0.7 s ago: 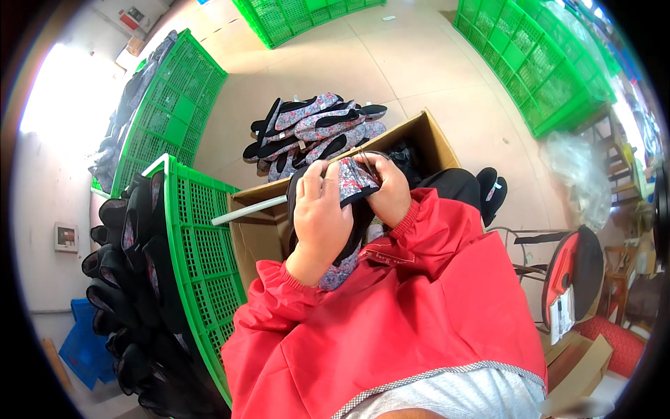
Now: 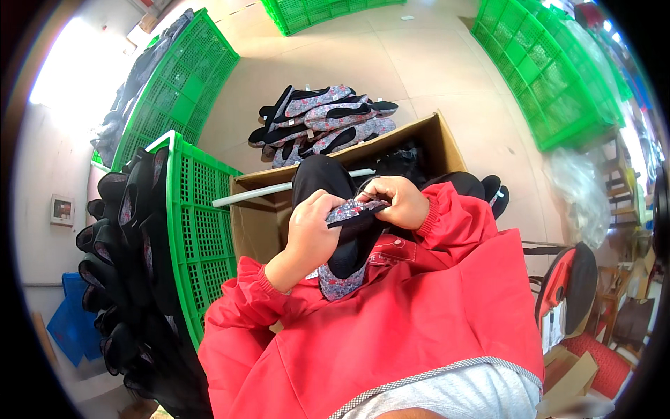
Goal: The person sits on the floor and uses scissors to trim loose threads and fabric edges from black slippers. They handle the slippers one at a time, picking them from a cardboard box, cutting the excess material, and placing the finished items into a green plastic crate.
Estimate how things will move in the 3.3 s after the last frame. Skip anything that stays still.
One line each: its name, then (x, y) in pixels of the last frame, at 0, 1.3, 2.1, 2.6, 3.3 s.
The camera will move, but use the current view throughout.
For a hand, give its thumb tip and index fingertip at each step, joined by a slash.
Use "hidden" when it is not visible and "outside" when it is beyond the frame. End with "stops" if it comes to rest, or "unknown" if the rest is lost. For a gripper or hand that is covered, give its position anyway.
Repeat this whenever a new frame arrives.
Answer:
floral slipper with black lining: (348, 248) (345, 226) (343, 225) stops
small thread scissors: (374, 197) (364, 162) (356, 166) (353, 162) (357, 168)
left hand: (335, 222)/(340, 203) (337, 193)/(341, 190) (337, 190)/(337, 180) (354, 177)/(350, 177) (339, 160)/(338, 161)
right hand: (375, 213)/(363, 202) (365, 170)/(357, 154) (359, 174)/(347, 160) (357, 164)/(346, 153) (365, 167)/(356, 169)

